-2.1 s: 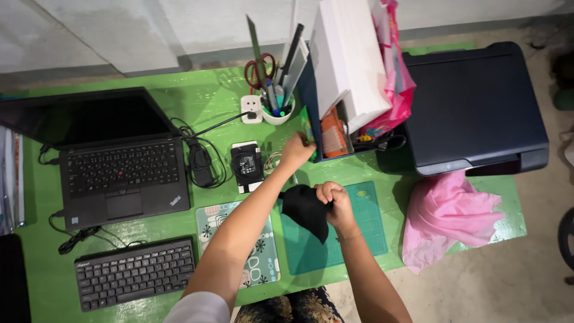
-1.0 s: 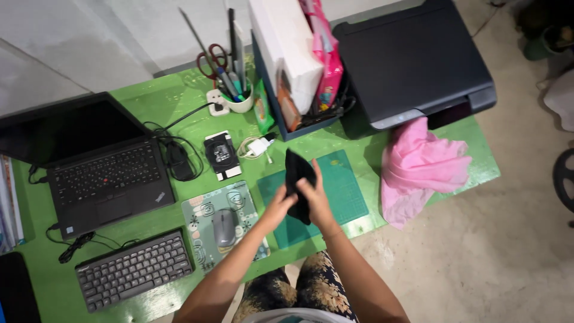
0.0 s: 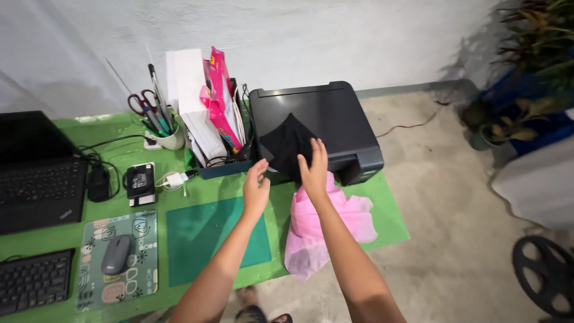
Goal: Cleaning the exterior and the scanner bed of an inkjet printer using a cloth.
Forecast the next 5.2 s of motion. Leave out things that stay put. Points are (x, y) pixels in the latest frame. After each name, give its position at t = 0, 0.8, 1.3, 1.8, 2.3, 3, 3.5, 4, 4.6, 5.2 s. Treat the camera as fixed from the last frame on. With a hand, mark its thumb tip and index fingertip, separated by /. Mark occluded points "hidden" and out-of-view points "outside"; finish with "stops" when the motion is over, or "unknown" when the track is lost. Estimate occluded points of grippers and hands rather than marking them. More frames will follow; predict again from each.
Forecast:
black cleaning cloth: (290, 144) (301, 125) (319, 134) (297, 130) (308, 124) (295, 130) (295, 130) (297, 157) (358, 125) (280, 132)
left hand: (266, 180)/(263, 160) (267, 163)/(262, 138) (266, 159)/(260, 131) (272, 151)/(259, 134) (270, 150)/(261, 134) (274, 144)/(260, 132) (274, 144)/(261, 132) (275, 144)/(261, 132) (270, 145)/(261, 132) (282, 142)/(266, 128)
right hand: (300, 155)/(313, 139) (294, 136)/(294, 119) (310, 148)/(313, 129) (292, 145)/(295, 125) (300, 138)/(300, 119) (289, 144)/(287, 125) (289, 143)/(287, 125) (288, 171)/(283, 152) (349, 131)/(354, 117) (270, 145)/(266, 126)

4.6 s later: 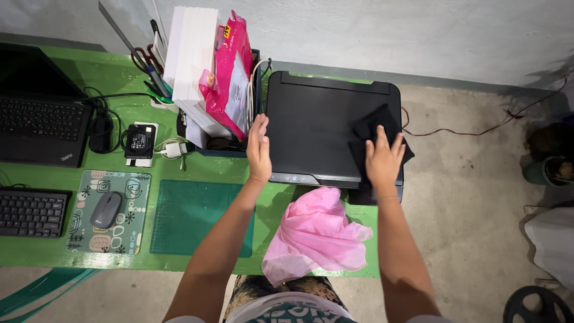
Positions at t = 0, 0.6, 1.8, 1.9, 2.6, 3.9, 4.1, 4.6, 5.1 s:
black cleaning cloth: (380, 136) (286, 117) (406, 92) (404, 90) (305, 84) (375, 87) (374, 72) (305, 74) (397, 64)
printer paper feed flap: (334, 83) (334, 83) (341, 78) (342, 77) (343, 74) (343, 74) (343, 74) (343, 74) (337, 82)
left hand: (264, 135)/(260, 115) (279, 135)/(266, 113) (289, 91)/(296, 78) (289, 92)/(296, 79) (288, 95)/(288, 76) (289, 94)/(290, 81) (290, 94)/(290, 82) (291, 95)/(292, 80) (293, 99)/(289, 71)
right hand: (367, 140)/(380, 126) (269, 130)/(272, 106) (421, 86)/(418, 87) (422, 83)/(418, 84) (300, 70)/(305, 69) (374, 84)/(380, 75) (372, 72)/(379, 64) (301, 79)/(306, 69) (400, 60)/(410, 56)

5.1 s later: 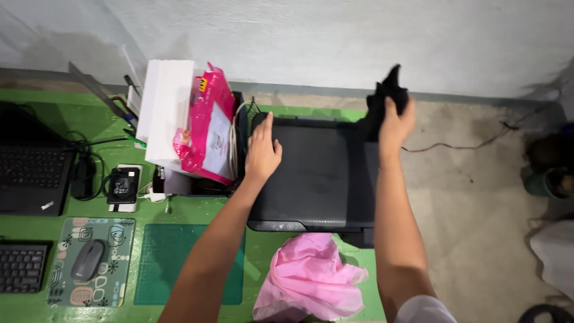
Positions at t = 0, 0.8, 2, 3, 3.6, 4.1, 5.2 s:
black cleaning cloth: (385, 101) (289, 172) (391, 261) (344, 250) (376, 220) (376, 203) (373, 191)
printer scanner lid: (318, 176) (318, 176) (318, 176) (343, 153) (337, 125) (337, 108) (337, 101)
left hand: (276, 141)/(269, 113) (267, 169)/(251, 150) (272, 242)/(279, 229) (297, 192)/(297, 190) (248, 129)/(254, 123) (243, 93)/(250, 85) (261, 103)/(247, 69)
right hand: (388, 98)/(397, 93) (267, 170)/(264, 149) (395, 267)/(407, 258) (333, 259)/(338, 243) (388, 228)/(402, 219) (347, 203)/(373, 190) (357, 206)/(374, 184)

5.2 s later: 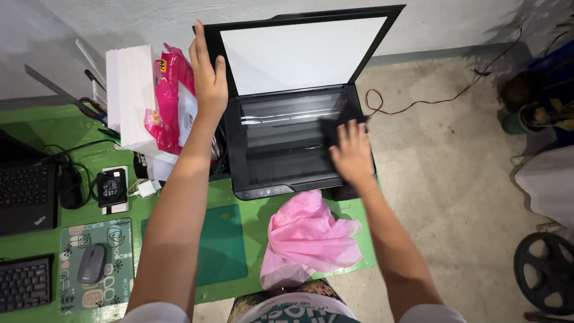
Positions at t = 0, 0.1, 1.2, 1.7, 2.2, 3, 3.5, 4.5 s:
black cleaning cloth: (343, 130) (353, 121) (296, 133) (296, 141) (337, 109) (336, 106) (346, 129) (264, 111)
right hand: (332, 148)/(343, 124) (336, 139)/(349, 116) (275, 143)/(284, 116) (278, 159)/(283, 134) (322, 113)/(332, 94) (330, 106)/(341, 89) (344, 139)/(349, 120) (241, 118)/(233, 99)

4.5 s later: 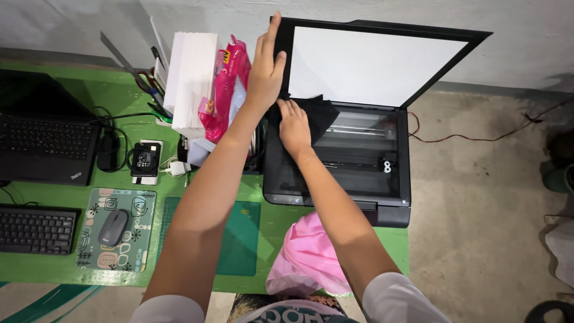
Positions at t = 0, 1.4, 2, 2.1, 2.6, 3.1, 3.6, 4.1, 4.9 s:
black cleaning cloth: (308, 117) (316, 112) (303, 105) (302, 99) (305, 108) (303, 103) (303, 107) (309, 84) (310, 73)
right hand: (284, 119)/(280, 99) (310, 115)/(302, 101) (290, 102)/(286, 89) (293, 101)/(285, 82) (298, 112)/(286, 95) (309, 115)/(298, 96) (307, 116)/(303, 94) (319, 96)/(324, 74) (322, 89)/(323, 63)

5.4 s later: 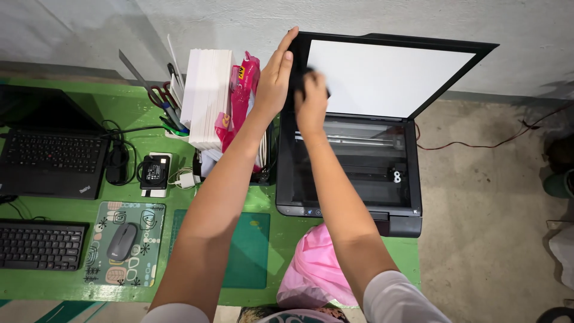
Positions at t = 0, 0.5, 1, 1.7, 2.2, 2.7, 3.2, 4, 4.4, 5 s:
black cleaning cloth: (310, 87) (309, 131) (305, 130) (309, 151) (300, 167) (417, 151) (441, 99) (476, 59) (467, 105) (367, 68)
printer scanner lid: (379, 78) (379, 78) (378, 80) (378, 81) (376, 80) (373, 85) (372, 77) (366, 83) (372, 85) (374, 85)
left hand: (287, 51)/(294, 29) (294, 54)/(297, 27) (293, 59)/(292, 32) (292, 58)/(292, 30) (293, 56)/(291, 31) (298, 59)/(295, 29) (294, 56)/(292, 27) (292, 62)/(289, 33) (293, 65)/(291, 37) (278, 80)/(285, 34)
right hand: (300, 93)/(303, 73) (307, 140)/(304, 130) (280, 137)/(282, 115) (307, 149)/(309, 137) (291, 176)/(282, 162) (414, 151)/(413, 140) (434, 104)/(439, 94) (466, 69)/(475, 56) (471, 100)/(480, 89) (356, 62)/(362, 46)

